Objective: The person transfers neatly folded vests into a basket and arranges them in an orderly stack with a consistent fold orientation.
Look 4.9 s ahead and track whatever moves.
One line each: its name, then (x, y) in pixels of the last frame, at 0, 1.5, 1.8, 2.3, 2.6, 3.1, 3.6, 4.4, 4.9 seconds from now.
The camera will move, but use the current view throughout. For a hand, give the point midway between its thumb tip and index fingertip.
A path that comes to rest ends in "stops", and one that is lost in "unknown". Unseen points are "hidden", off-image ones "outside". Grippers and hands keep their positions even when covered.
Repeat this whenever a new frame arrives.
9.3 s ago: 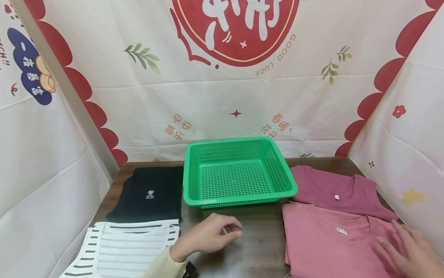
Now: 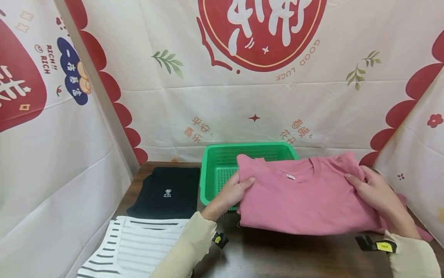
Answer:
folded light pink top: (305, 195) (264, 176) (261, 173) (257, 173) (256, 173) (255, 174) (255, 175) stops
left hand: (262, 173) (228, 158) (227, 157) (225, 156) (225, 155) (226, 154) (227, 156) (227, 160) (227, 160)
right hand: (356, 177) (307, 151) (301, 150) (294, 153) (293, 153) (293, 157) (293, 159) (292, 162) (292, 163)

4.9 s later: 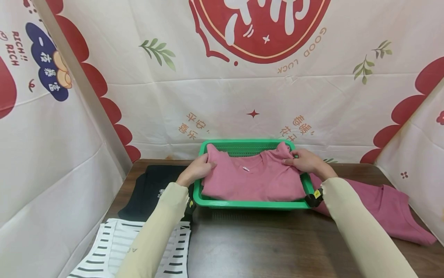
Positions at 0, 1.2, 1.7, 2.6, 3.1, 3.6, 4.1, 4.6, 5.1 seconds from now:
left hand: (224, 159) (223, 166) (224, 165) (228, 184) (229, 185) (216, 190) (198, 195) (184, 204) (169, 208)
right hand: (293, 163) (292, 165) (290, 165) (283, 166) (294, 168) (287, 186) (264, 201) (240, 217) (227, 227)

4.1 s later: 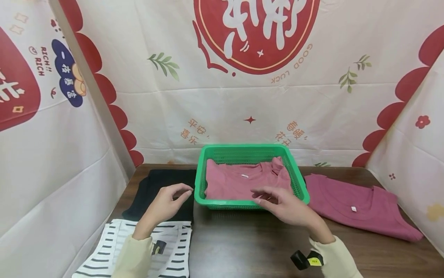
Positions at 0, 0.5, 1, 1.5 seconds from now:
left hand: (199, 193) (186, 202) (172, 206) (151, 211)
right hand: (260, 197) (238, 212) (226, 222) (217, 227)

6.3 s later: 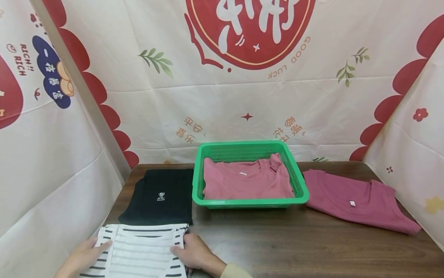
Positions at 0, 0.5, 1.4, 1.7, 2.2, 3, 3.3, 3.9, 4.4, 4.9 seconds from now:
folded white vest with black stripes: (139, 255) (139, 255) (140, 254) (140, 254) (140, 250) (146, 240) (152, 237) (163, 228) (173, 220) (178, 216)
right hand: (182, 252) (181, 250) (180, 245) (180, 245) (182, 239) (191, 219) (199, 210) (213, 199) (225, 190) (229, 186)

